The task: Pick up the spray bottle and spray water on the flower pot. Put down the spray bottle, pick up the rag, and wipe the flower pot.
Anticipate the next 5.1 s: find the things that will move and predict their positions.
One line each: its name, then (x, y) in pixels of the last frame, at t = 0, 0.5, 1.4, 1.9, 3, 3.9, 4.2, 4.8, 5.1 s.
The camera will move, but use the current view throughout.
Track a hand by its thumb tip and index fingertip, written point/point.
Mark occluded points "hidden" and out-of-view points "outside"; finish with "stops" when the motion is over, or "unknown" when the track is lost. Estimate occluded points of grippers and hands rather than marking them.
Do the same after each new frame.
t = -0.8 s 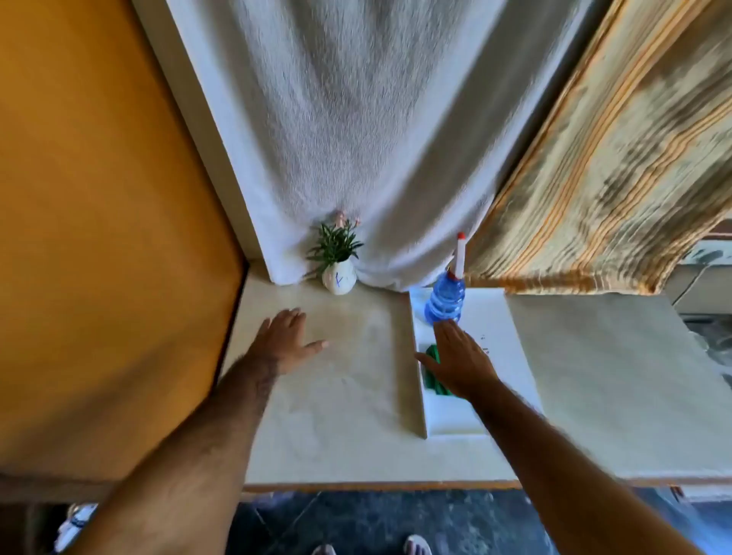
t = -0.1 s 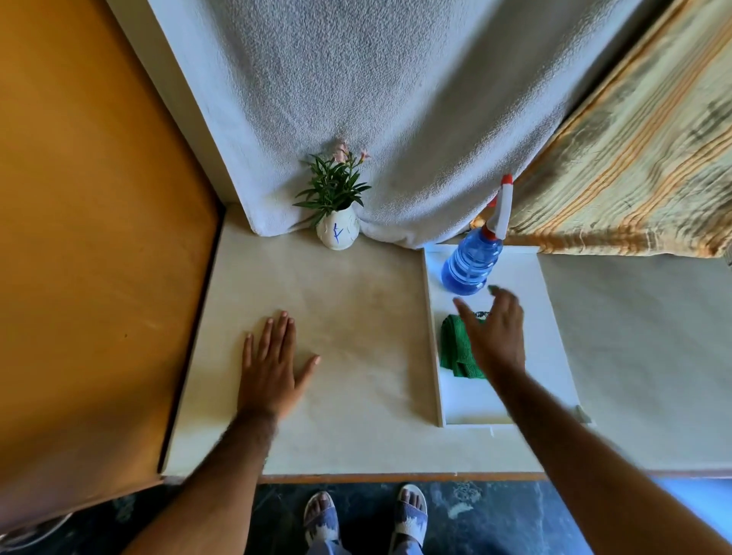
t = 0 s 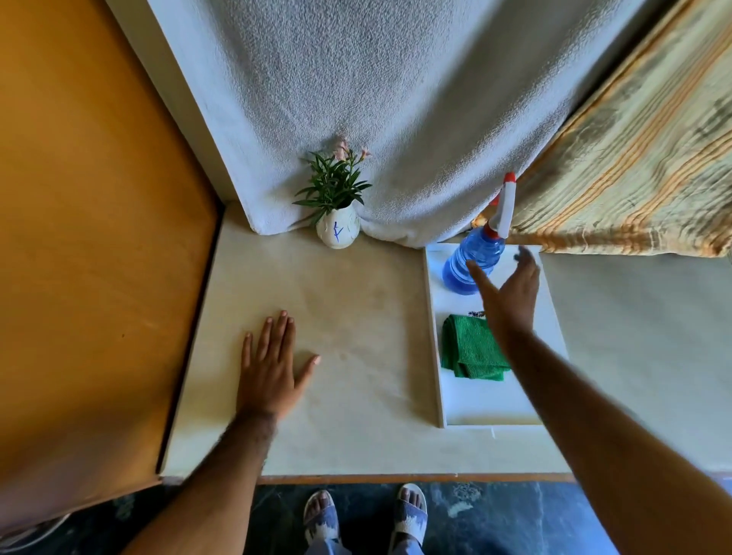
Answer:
blue spray bottle: (478, 252) (475, 253) (380, 313) (379, 313) (383, 312) (471, 253) (467, 256) (475, 256) (475, 256)
right hand: (469, 266)/(514, 255) (470, 212)/(482, 204) (354, 269)/(357, 279) (347, 267)/(354, 275) (358, 269)/(357, 270) (473, 220)/(478, 211) (457, 220)/(477, 207) (467, 378)/(469, 331) (488, 366)/(477, 327)

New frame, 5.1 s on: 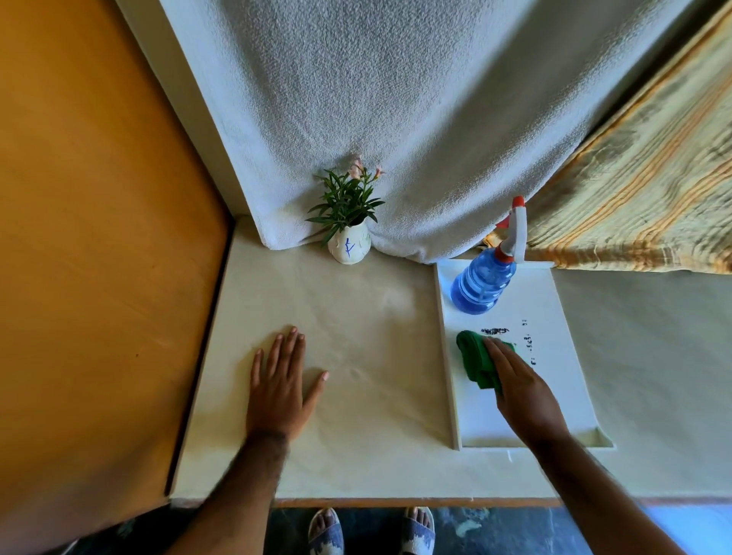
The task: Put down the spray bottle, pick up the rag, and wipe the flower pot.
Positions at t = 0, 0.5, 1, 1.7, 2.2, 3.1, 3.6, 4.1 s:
green folded rag: (484, 359) (350, 279) (342, 259) (338, 256) (332, 275) (340, 277) (330, 272) (375, 290)
right hand: (502, 385)/(490, 345) (362, 291)/(345, 271) (352, 272)/(332, 256) (349, 264)/(327, 257) (359, 282)/(331, 267) (366, 288)/(338, 267) (355, 280)/(324, 266) (402, 308)/(372, 279)

